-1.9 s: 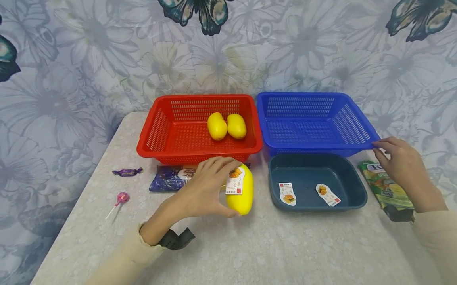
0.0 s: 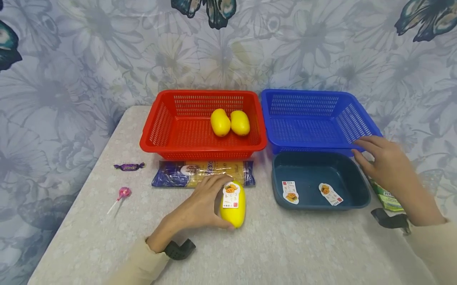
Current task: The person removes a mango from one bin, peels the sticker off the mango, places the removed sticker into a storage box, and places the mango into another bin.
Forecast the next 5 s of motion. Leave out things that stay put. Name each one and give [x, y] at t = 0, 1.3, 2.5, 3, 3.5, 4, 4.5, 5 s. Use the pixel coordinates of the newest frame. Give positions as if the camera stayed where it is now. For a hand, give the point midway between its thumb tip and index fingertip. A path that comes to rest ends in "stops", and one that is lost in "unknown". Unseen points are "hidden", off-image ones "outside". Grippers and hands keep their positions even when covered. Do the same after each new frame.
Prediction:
white fruit sticker: [231, 195] [233, 194] [230, 194] [232, 189] [244, 173] [281, 167] [310, 176] [300, 188]
right hand: [344, 147] [240, 202] [222, 203] [230, 197] [244, 175] [285, 167] [311, 173] [314, 177]

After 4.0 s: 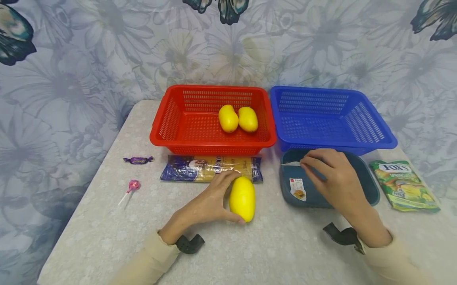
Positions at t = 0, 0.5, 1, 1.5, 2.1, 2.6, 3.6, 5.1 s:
white fruit sticker: [292, 164] [320, 174] [308, 185] stops
right hand: [296, 164] [321, 171] [323, 175] [316, 166] [302, 158] [288, 152] [270, 147] [261, 147]

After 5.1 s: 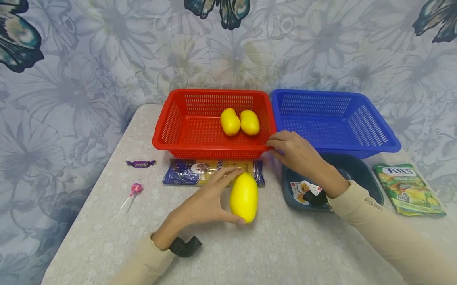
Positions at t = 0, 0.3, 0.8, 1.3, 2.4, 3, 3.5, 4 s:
yellow mango: [244, 197] [236, 181] [216, 143] [208, 112] [211, 113] [212, 121] stops
left hand: [239, 194] [228, 178] [210, 141] [203, 109] [206, 110] [207, 118] [208, 119] [204, 105]

